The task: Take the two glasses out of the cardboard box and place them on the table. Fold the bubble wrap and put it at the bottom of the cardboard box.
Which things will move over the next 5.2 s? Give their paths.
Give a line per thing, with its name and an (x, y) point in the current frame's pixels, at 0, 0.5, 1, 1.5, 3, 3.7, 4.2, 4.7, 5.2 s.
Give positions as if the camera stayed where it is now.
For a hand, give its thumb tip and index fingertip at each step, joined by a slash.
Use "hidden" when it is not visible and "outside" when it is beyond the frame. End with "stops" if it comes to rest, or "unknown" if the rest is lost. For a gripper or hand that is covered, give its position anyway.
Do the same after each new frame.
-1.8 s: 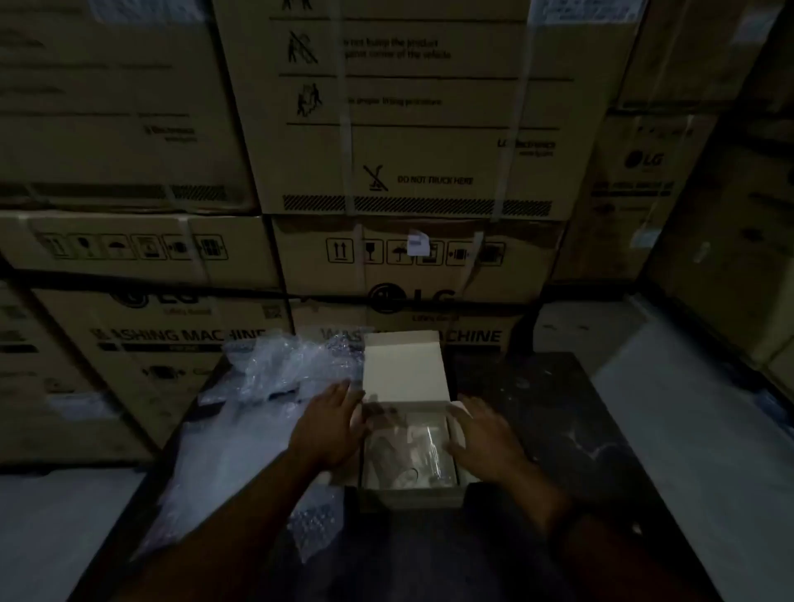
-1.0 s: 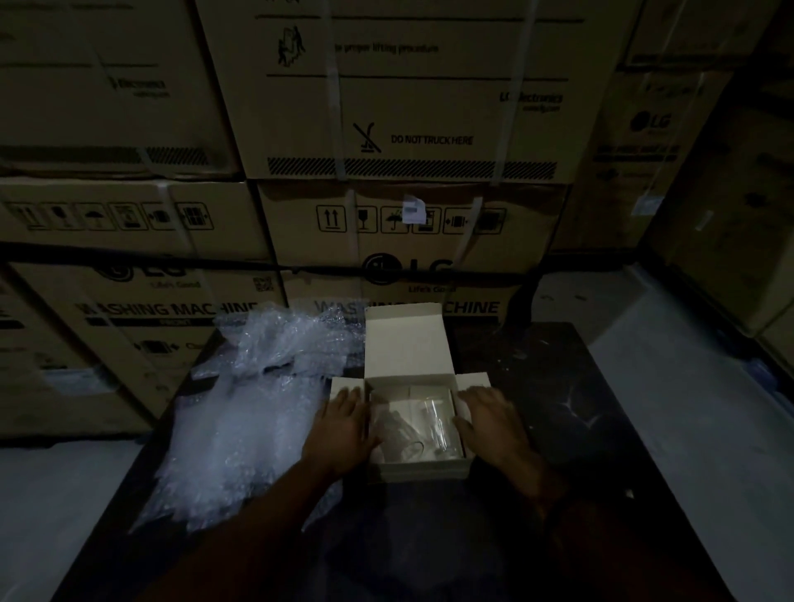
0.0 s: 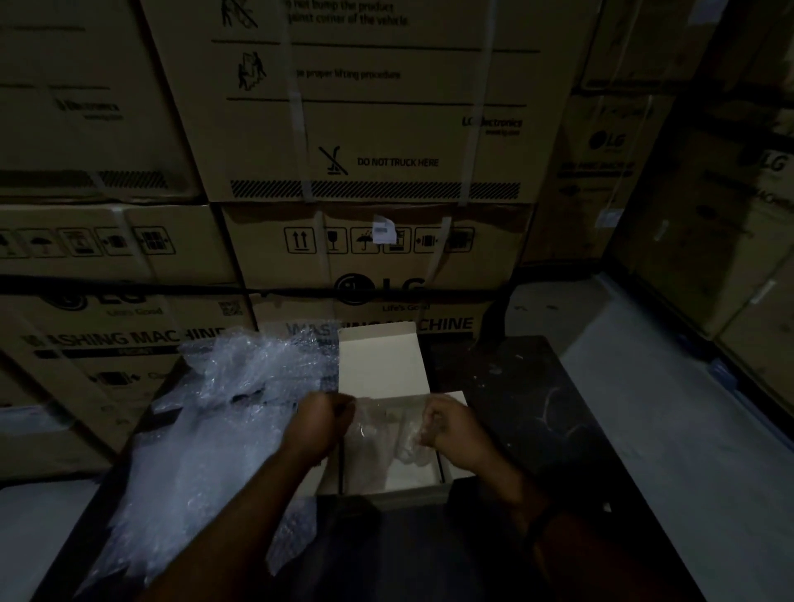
clear glass cup: (366, 437) (349, 521) (354, 530) stops
clear glass cup: (416, 437) (408, 520) stops
bubble wrap sheet: hidden hidden hidden hidden (240, 429) (353, 385) (373, 386) (360, 383) (363, 379)
left hand: (350, 405)/(352, 417) (337, 491)/(336, 497) (341, 504)/(342, 517) (308, 475)/(309, 461) (223, 404)/(225, 397) (311, 373)/(306, 358) (323, 377)/(299, 339) (307, 368)/(314, 348) (326, 376)/(324, 347)
right hand: (417, 442)/(428, 429) (409, 539)/(395, 478) (407, 545)/(408, 477) (434, 474)/(428, 441) (420, 457)/(423, 419) (380, 353)/(381, 354) (409, 357)/(407, 356) (398, 367)/(413, 327) (407, 382)/(400, 345)

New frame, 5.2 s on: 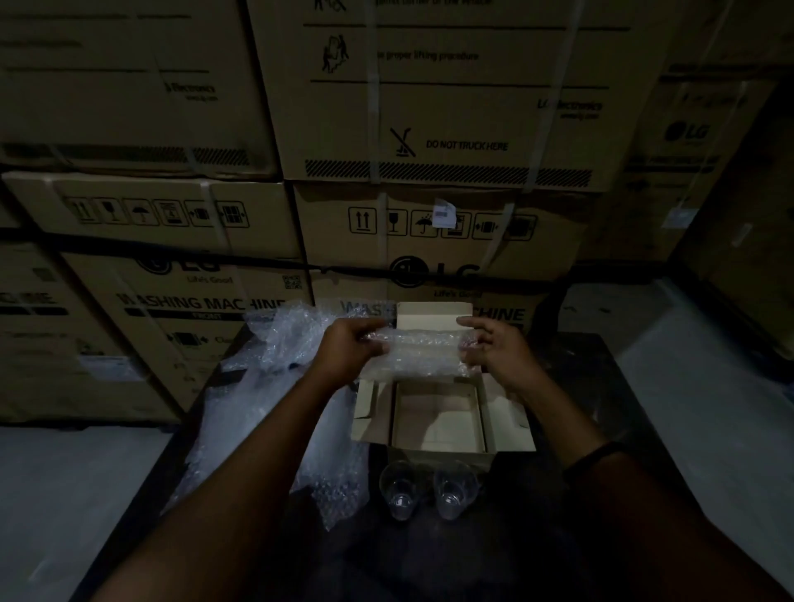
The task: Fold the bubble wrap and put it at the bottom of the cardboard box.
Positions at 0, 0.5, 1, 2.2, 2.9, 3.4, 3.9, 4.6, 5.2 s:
bubble wrap sheet: (419, 354) (421, 358) (420, 357) (426, 357) (434, 346) (440, 409) (440, 415) stops
left hand: (385, 347)/(385, 321) (382, 312)/(385, 326) (383, 340)/(379, 326) (389, 341)/(382, 333) (395, 361)/(390, 355) (399, 438)/(406, 430) (412, 430)/(409, 416) (407, 427)/(403, 408) (418, 442)/(407, 406)
right hand: (462, 360)/(457, 325) (454, 328)/(456, 319) (454, 347)/(462, 311) (456, 330)/(465, 310) (471, 348)/(472, 347) (486, 432)/(470, 424) (479, 441)/(470, 441) (460, 449)/(458, 419) (460, 446)/(452, 415)

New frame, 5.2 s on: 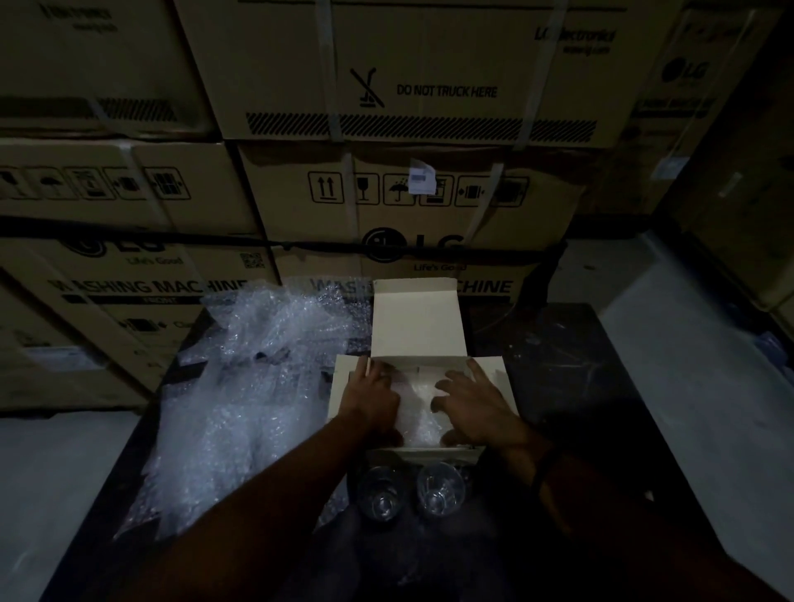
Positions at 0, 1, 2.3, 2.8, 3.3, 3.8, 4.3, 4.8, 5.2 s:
bubble wrap sheet: (421, 413) (418, 436) (418, 436) (418, 436) (418, 436) (418, 436) (418, 436) (418, 436) hidden
bubble wrap sheet: hidden (263, 431) (365, 338) (394, 331) (404, 351) (417, 365) (419, 366) (421, 370) (416, 404)
left hand: (400, 437)/(387, 397) (312, 456)/(285, 434) (325, 312)/(337, 311) (348, 327)/(343, 344) (351, 339)/(355, 342) (372, 363)/(369, 318) (378, 336)/(374, 351) (376, 337)/(371, 331) (381, 394)/(382, 367)
right hand: (445, 439)/(436, 405) (446, 419)/(454, 378) (377, 379)/(384, 325) (448, 319)/(435, 327) (441, 341)/(448, 322) (449, 333)/(467, 294) (458, 337)/(455, 343) (451, 369)/(450, 348) (437, 412)/(442, 374)

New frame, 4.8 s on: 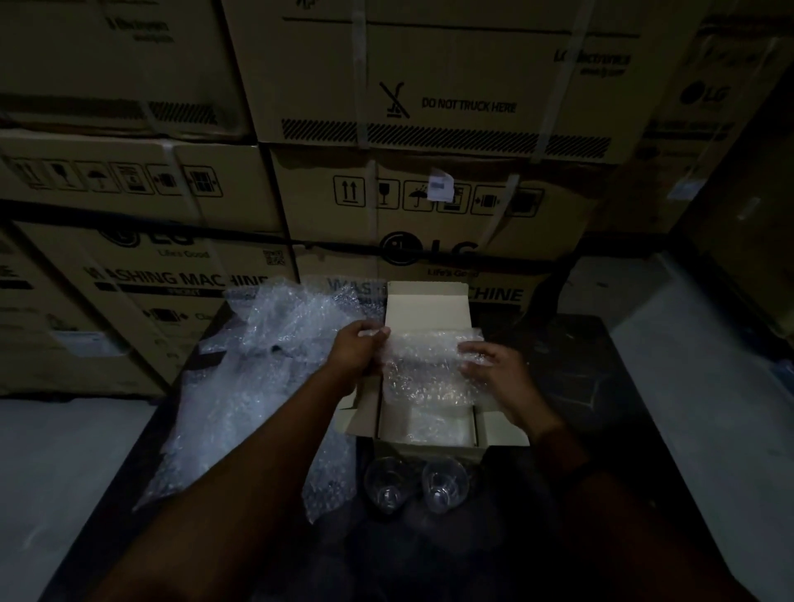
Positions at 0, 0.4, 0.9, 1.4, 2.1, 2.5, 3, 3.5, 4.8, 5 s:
bubble wrap sheet: (432, 367) (424, 402) (424, 408) (425, 408) stops
left hand: (390, 333)/(386, 327) (391, 390)/(393, 365) (403, 408)/(398, 391) (394, 396)/(395, 387) (395, 406)/(392, 391) (404, 423)/(403, 384) (400, 424)/(408, 382) (378, 376)/(378, 368) (293, 443)/(300, 433) (303, 399)/(303, 385)
right hand: (461, 368)/(460, 348) (444, 410)/(451, 374) (442, 423)/(439, 399) (443, 414)/(444, 388) (458, 418)/(463, 411) (458, 426)/(462, 405) (439, 409)/(433, 377) (461, 402)/(461, 384) (466, 418)/(468, 394) (442, 422)/(446, 394)

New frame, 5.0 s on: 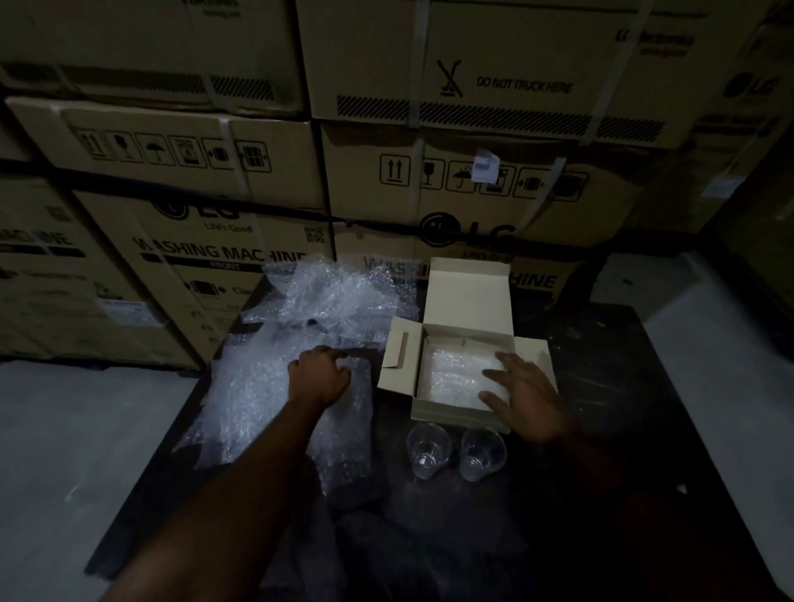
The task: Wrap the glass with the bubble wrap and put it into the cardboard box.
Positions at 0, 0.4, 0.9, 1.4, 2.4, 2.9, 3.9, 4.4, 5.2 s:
clear glass cup: (428, 451) (428, 451) (414, 428) stops
bubble wrap sheet: hidden (334, 314) (330, 309) (360, 310) (440, 331) (447, 342) (441, 338) (441, 339) (450, 350)
left hand: (345, 367)/(344, 355) (359, 348)/(346, 325) (333, 329)/(333, 321) (341, 310)/(347, 291) (400, 315)/(404, 301) (413, 326)/(403, 300) (406, 312)/(412, 315) (398, 329)/(417, 328) (376, 368)/(395, 344)
right hand: (480, 394)/(483, 369) (420, 481)/(422, 412) (404, 445)/(405, 395) (426, 386)/(434, 358) (476, 327)/(463, 320) (478, 331)/(480, 285) (460, 342)/(469, 317) (472, 346)/(468, 338) (472, 344)/(463, 340)

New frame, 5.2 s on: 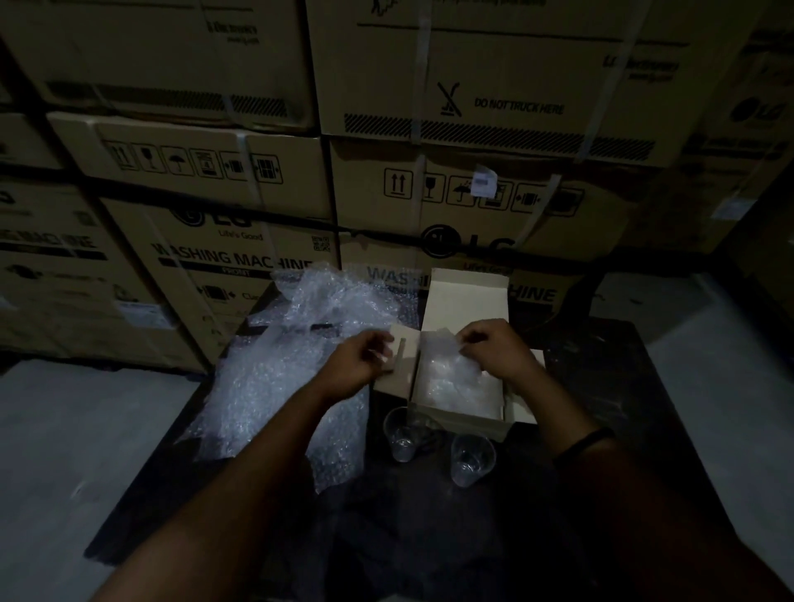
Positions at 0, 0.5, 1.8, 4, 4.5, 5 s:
clear glass cup: (403, 433) (404, 433) (413, 388) (389, 425) stops
bubble wrap sheet: (444, 355) (443, 362) (416, 380) (388, 426) stops
bubble wrap sheet: hidden hidden hidden (360, 318) (375, 315) (376, 307)
left hand: (372, 369)/(390, 347) (397, 481)/(406, 412) (420, 412)/(414, 365) (360, 341)/(358, 342) (369, 330)/(365, 316) (364, 310)/(373, 305)
right hand: (465, 349)/(457, 345) (453, 378)/(455, 368) (435, 393)/(415, 383) (487, 420)/(466, 416) unknown

